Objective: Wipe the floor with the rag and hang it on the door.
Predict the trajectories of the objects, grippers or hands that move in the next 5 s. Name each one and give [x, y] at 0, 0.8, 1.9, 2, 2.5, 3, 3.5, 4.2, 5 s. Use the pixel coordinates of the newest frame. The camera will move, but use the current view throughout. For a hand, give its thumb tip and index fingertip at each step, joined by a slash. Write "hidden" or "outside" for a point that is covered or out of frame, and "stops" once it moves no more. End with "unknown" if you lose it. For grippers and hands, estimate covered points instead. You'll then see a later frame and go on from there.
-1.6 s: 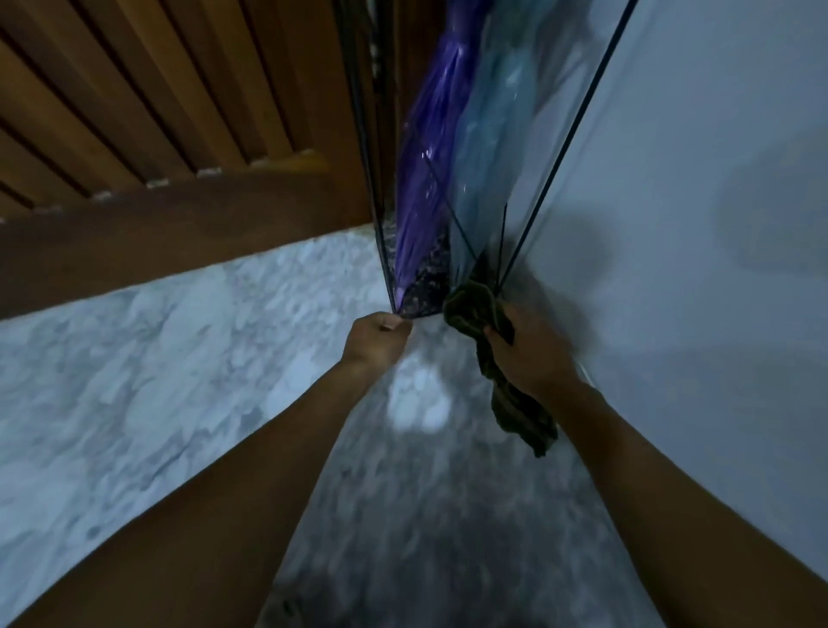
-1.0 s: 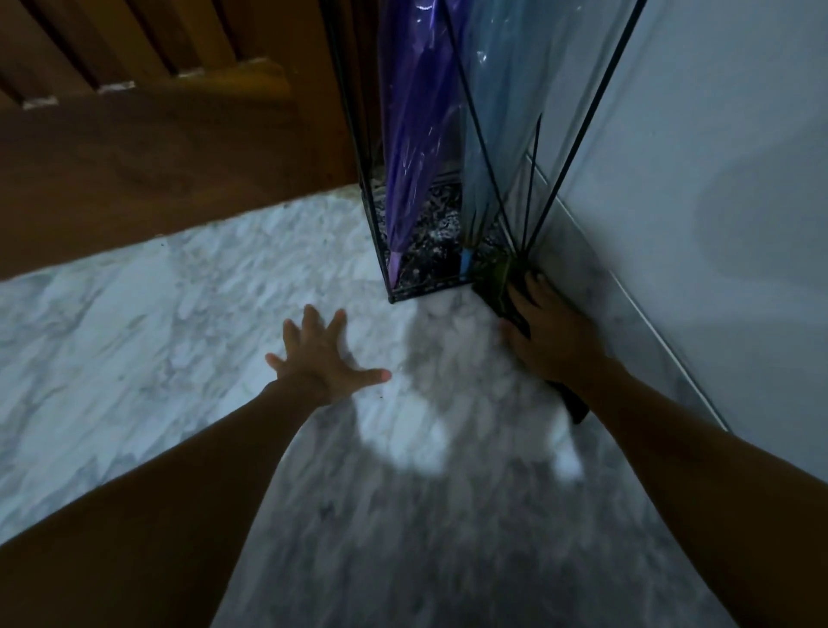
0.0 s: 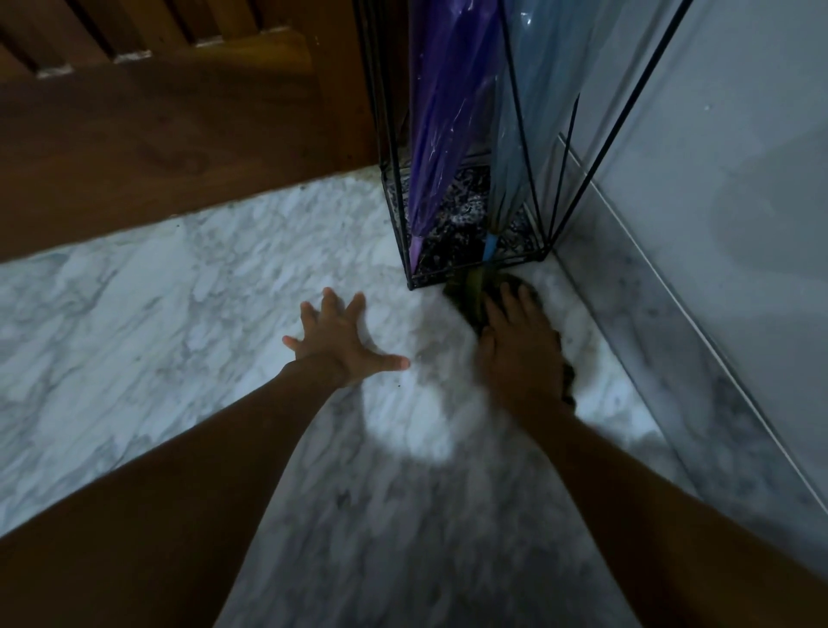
green striped rag: [494, 304] [370, 352] [307, 207] [302, 216] [304, 204] [335, 311] [536, 307] [269, 111] hidden
left hand: [409, 363]/[363, 291] [346, 375]/[336, 287] [294, 353]/[264, 266] [294, 354]/[264, 265] [293, 354]/[264, 266] [301, 350]/[273, 304] [357, 380]/[331, 331] outside/[237, 42] unknown
right hand: [487, 332]/[489, 306] [377, 375]/[363, 350] [334, 214]/[323, 190] [322, 235]/[322, 210] [329, 216]/[323, 193] [334, 345]/[340, 323] [536, 336]/[553, 322] [257, 73]/[253, 24] unknown

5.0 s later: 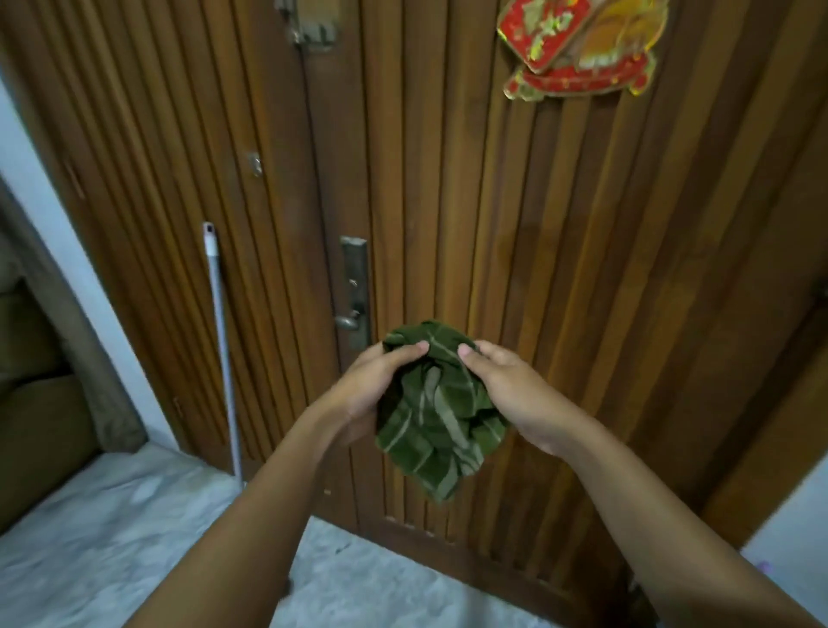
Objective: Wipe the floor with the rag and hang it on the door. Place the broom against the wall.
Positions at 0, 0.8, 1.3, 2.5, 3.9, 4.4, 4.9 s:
green striped rag: [437, 408] [238, 275] [238, 225] [240, 216] [243, 219] [243, 219] hidden
broom with grey handle: [225, 369] [225, 369] [225, 369] [225, 369] [192, 339] [208, 417] outside
left hand: [432, 344]/[442, 349] [211, 231]/[222, 226] [221, 184]/[225, 186] [223, 191]/[232, 178] [185, 269]/[195, 267] [202, 304]/[217, 290] [523, 537]/[552, 540]
right hand: [455, 341]/[449, 347] [245, 213]/[241, 217] [242, 191]/[239, 185] [242, 194]/[253, 180] [187, 313]/[196, 313] [231, 378]/[236, 370] outside

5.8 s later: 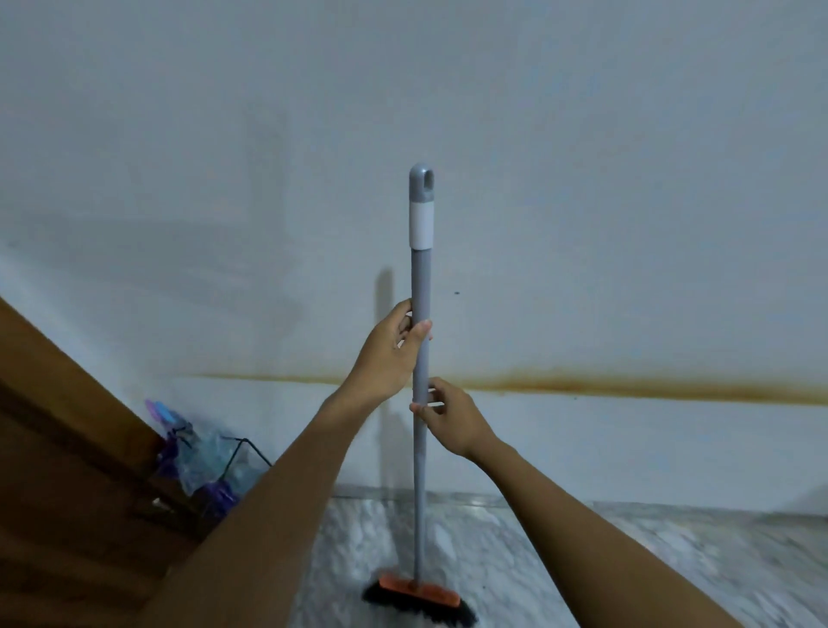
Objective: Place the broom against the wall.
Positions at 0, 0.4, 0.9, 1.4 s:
broom with grey handle: [420, 421] [436, 388] [427, 393] [416, 411]
left hand: [427, 319]/[430, 315] [443, 316]/[446, 313] [436, 313]/[435, 304] [418, 244]/[408, 226]
right hand: [412, 402]/[416, 393] [428, 384]/[429, 379] [424, 374]/[430, 358] [456, 261]/[459, 244]

